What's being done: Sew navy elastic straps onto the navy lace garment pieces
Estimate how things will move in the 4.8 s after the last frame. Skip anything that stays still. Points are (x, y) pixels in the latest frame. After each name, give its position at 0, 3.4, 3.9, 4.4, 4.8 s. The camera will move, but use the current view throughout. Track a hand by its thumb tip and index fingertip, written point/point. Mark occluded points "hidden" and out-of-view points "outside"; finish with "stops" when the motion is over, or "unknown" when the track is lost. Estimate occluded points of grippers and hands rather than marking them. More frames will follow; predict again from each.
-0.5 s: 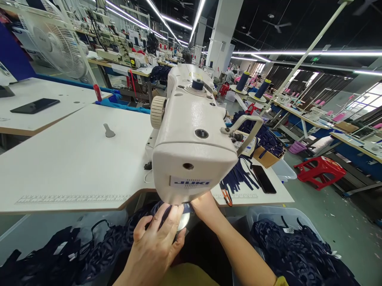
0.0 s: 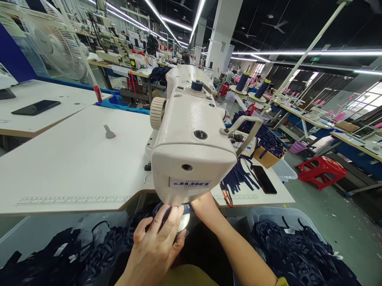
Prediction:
navy lace garment piece: hidden (297, 267) (297, 267) (267, 260) (242, 265)
right hand: (187, 189)/(179, 188) (319, 272)/(337, 269) outside (277, 265)/(274, 256) (253, 264)/(254, 250)

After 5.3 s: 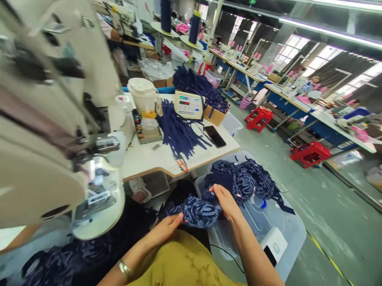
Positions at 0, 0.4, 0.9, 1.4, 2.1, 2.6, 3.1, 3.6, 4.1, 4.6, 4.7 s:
navy lace garment piece: (197, 211) (179, 230) (112, 273) (125, 234) (132, 234) (129, 237) (130, 236) (131, 236) (142, 233) (141, 231) (126, 242)
left hand: (186, 226)/(186, 221) (148, 213)/(153, 208) (100, 274)/(115, 272) (76, 243)/(66, 225) (94, 238)/(97, 215) (95, 237)/(85, 217) (96, 236)/(93, 215) (93, 238)/(86, 218) (96, 238)/(88, 217) (64, 258)/(73, 246) (10, 277)/(17, 270)
right hand: (215, 186)/(210, 194) (188, 215)/(195, 222) (115, 270)/(114, 270) (107, 213)/(118, 210) (120, 200)/(111, 194) (113, 196)/(108, 203) (113, 196)/(109, 206) (111, 197)/(110, 209) (128, 197)/(127, 194) (147, 198)/(147, 200) (129, 207)/(131, 209)

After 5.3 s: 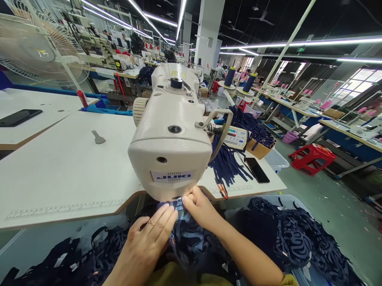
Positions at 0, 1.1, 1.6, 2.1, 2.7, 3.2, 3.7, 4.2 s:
navy lace garment piece: (188, 237) (185, 228) (184, 231) (184, 234) (186, 232) (185, 229) (177, 224) (180, 225)
navy elastic strap: hidden hidden hidden (235, 172) (242, 172) (199, 185) (192, 191) (191, 194)
right hand: (184, 200)/(185, 200) (185, 195)/(184, 193) (223, 168)/(224, 166) (233, 177)/(232, 177) (241, 178)/(239, 179) (189, 192)/(191, 192) (184, 196)/(185, 195) (183, 197)/(184, 195)

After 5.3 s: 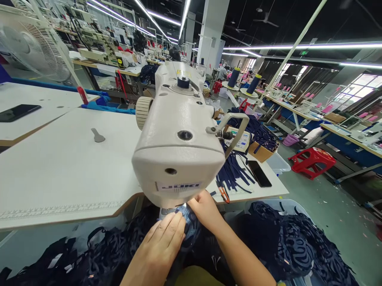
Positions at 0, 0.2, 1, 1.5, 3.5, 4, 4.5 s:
navy lace garment piece: (188, 228) (189, 225) (187, 225) (185, 222) (171, 229) (148, 240) (152, 258)
right hand: (186, 197)/(185, 199) (184, 193)/(178, 195) (180, 192)/(178, 196) (180, 192)/(174, 192) (175, 192)/(173, 190) (209, 183)/(207, 183) (240, 189)/(236, 195)

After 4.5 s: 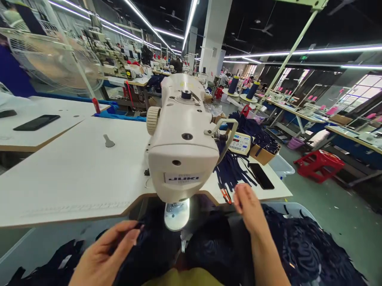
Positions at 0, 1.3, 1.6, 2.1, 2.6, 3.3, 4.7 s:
navy lace garment piece: (158, 250) (186, 250) (185, 251) (190, 245) (180, 249) (178, 248) (182, 252)
navy elastic strap: hidden hidden (186, 242) (192, 222) (208, 228) (203, 225) (204, 232)
left hand: (137, 232)/(133, 227) (178, 248)/(181, 257) (182, 260)/(185, 268) (181, 237)/(178, 239) (186, 244)/(188, 242) (186, 242)/(186, 243) (177, 253)/(183, 252)
right hand: (239, 187)/(236, 194) (183, 239)/(186, 242) (186, 232)/(184, 240) (196, 222)/(195, 220) (193, 236)/(194, 235) (194, 235)/(192, 234) (193, 241)/(192, 247)

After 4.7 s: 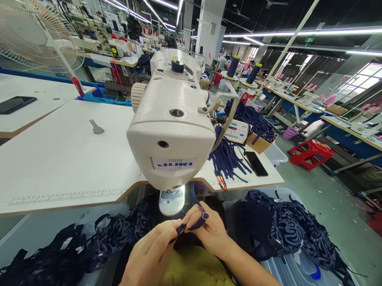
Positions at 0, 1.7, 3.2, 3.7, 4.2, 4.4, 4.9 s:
navy lace garment piece: (176, 237) (186, 219) (169, 203) (167, 202) (200, 223) (193, 232) (192, 224)
navy elastic strap: (199, 218) (180, 194) hidden hidden hidden hidden hidden
left hand: (171, 237)/(177, 236) (175, 211)/(179, 196) (180, 218)/(172, 199) (180, 219)/(175, 198) (151, 238)/(151, 243) (175, 241)/(180, 224) (185, 224)/(184, 221)

